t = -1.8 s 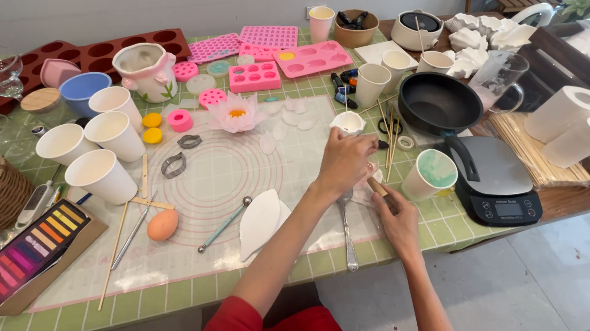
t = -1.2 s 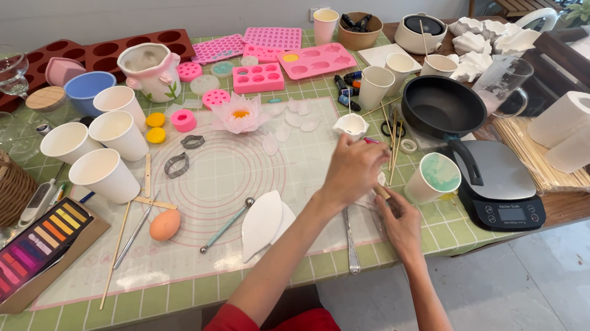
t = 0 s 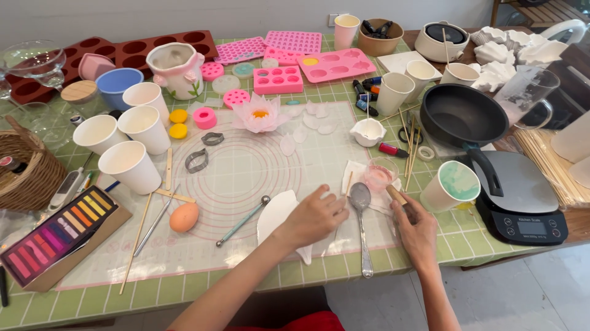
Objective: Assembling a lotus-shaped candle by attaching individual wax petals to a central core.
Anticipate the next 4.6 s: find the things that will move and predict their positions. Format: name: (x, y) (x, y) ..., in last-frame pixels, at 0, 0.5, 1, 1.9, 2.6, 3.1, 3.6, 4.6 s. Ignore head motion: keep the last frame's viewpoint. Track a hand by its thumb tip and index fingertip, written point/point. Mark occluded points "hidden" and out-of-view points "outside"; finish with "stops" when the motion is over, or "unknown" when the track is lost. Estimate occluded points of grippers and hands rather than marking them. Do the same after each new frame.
pink wax lotus flower: (260, 114) (260, 114) (266, 117) (318, 166) (342, 199) stops
pale pink wax petal: (288, 144) (288, 144) (288, 144) (288, 144) (289, 146) (323, 162) (324, 167) (325, 169)
left hand: (336, 217)/(340, 214) (243, 128)/(235, 122) (259, 112)/(257, 117) (295, 162)/(301, 158) (290, 139)/(284, 136) (321, 153)/(319, 153) (328, 161)/(329, 160) (325, 161)/(325, 163)
right hand: (394, 204)/(399, 194) (402, 208)/(407, 196) (427, 215)/(413, 206) (333, 169)/(319, 160) (353, 196)/(335, 187) (357, 192)/(335, 182) stops

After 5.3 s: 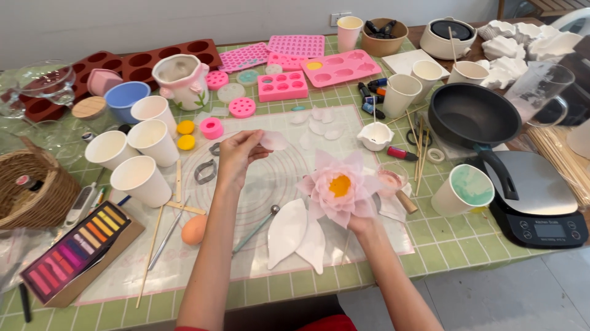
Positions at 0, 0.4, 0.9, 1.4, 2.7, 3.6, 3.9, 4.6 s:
pink wax lotus flower: (339, 187) (332, 178) (331, 178) (296, 220) (339, 226) (362, 237) (362, 237) (366, 222)
pale pink wax petal: (273, 141) (255, 155) (259, 164) (248, 165) (308, 144) (378, 173) (378, 173) (373, 153)
left hand: (260, 133)/(264, 133) (240, 149)/(244, 150) (245, 156)/(250, 156) (234, 158)/(239, 158) (299, 132)/(300, 135) (380, 163)/(378, 159) (379, 164)/(377, 161) (371, 144)/(370, 142)
right hand: (349, 172)/(326, 170) (340, 165)/(318, 164) (337, 166)/(314, 163) (312, 203)/(294, 202) (347, 212)/(325, 205) (374, 219)/(351, 209) (374, 220)/(351, 210) (377, 216)/(360, 206)

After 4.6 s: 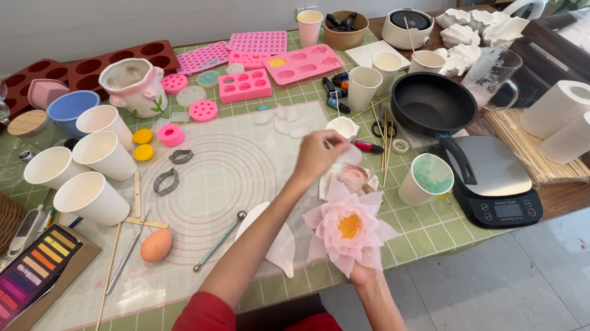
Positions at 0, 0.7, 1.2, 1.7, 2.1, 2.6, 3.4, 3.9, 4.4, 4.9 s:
pink wax lotus flower: (348, 226) (347, 210) stops
pale pink wax petal: (350, 154) (316, 170) (317, 175) stops
left hand: (348, 146)/(346, 143) (310, 159)/(308, 159) (315, 165)/(311, 163) (317, 166)/(314, 164) (319, 165)/(315, 164) (318, 165)/(315, 165) (318, 166)/(316, 167) (320, 167)/(319, 168) (313, 151)/(315, 163) (320, 158)/(319, 168)
right hand: (358, 219)/(341, 210) (356, 191)/(322, 176) (358, 192)/(334, 177) (359, 195)/(337, 183) (357, 195)/(337, 184) (357, 195)/(335, 183) (356, 195)/(334, 183) (357, 195)/(340, 186) stops

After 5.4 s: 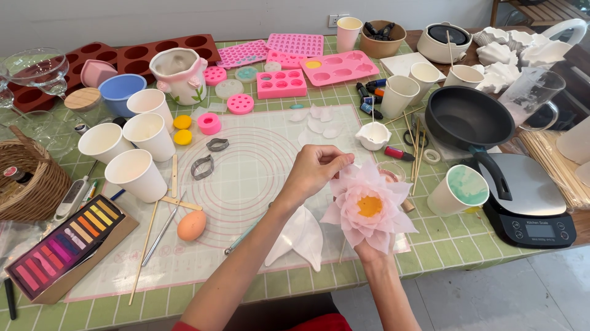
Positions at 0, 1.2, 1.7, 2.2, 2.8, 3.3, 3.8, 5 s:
pale pink wax petal: (348, 173) (354, 160) (353, 162) (351, 161) (350, 161) stops
left hand: (352, 158)/(350, 165) (296, 179)/(322, 165) (300, 185)/(320, 166) (301, 187)/(316, 164) (312, 157)/(326, 149) (349, 153)/(352, 154) (345, 148)/(350, 153) (340, 149)/(345, 156)
right hand: (380, 196)/(363, 186) (386, 189)/(369, 176) (383, 191)/(368, 180) (382, 192)/(366, 180) stops

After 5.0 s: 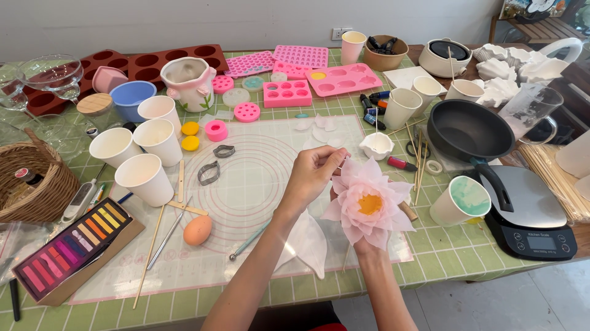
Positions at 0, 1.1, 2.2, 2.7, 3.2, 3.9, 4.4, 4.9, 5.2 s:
pink wax lotus flower: (370, 204) (368, 202) (371, 202) (376, 215) (372, 212) (361, 207) (357, 212) (360, 214) (362, 212)
left hand: (344, 152)/(348, 159) (342, 152)/(347, 158) (322, 170)/(327, 162) (345, 171)/(349, 159) (342, 172)/(346, 161) (313, 176)/(332, 171) (330, 185)/(353, 185) (331, 186)/(351, 182) (328, 182)/(354, 181)
right hand: (384, 192)/(364, 181) (378, 191)/(362, 182) (385, 194)/(367, 179) (393, 198)/(374, 184) (385, 197)/(371, 188) (380, 210)/(380, 182) (363, 227)/(390, 192) (370, 227)/(376, 199) (373, 226)/(380, 198)

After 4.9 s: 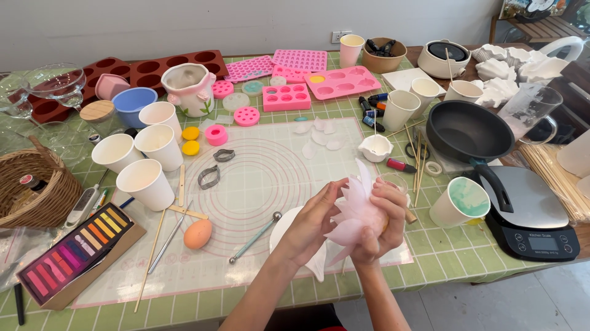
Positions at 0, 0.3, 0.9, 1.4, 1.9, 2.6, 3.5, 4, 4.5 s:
pink wax lotus flower: (358, 213) (360, 212) (366, 201) (363, 201) (364, 212) (354, 232) (367, 249) (373, 243) (384, 222)
pale pink wax petal: (309, 150) (309, 150) (309, 150) (309, 150) (309, 146) (310, 143) (387, 185) (384, 185) (368, 149)
left hand: (329, 186)/(350, 182) (326, 182)/(353, 181) (316, 180)/(334, 179) (320, 172)/(326, 159) (312, 146)/(324, 144) (315, 150)/(308, 141) (390, 173)/(389, 172) (388, 170)/(387, 168) (366, 137)/(362, 136)
right hand: (368, 225)/(374, 198) (370, 225)/(378, 197) (395, 206)/(391, 179) (370, 190)/(359, 180) (377, 202)/(360, 185) (366, 228)/(349, 214) (381, 243)/(364, 228) (387, 239)/(370, 224) (404, 214)/(385, 193)

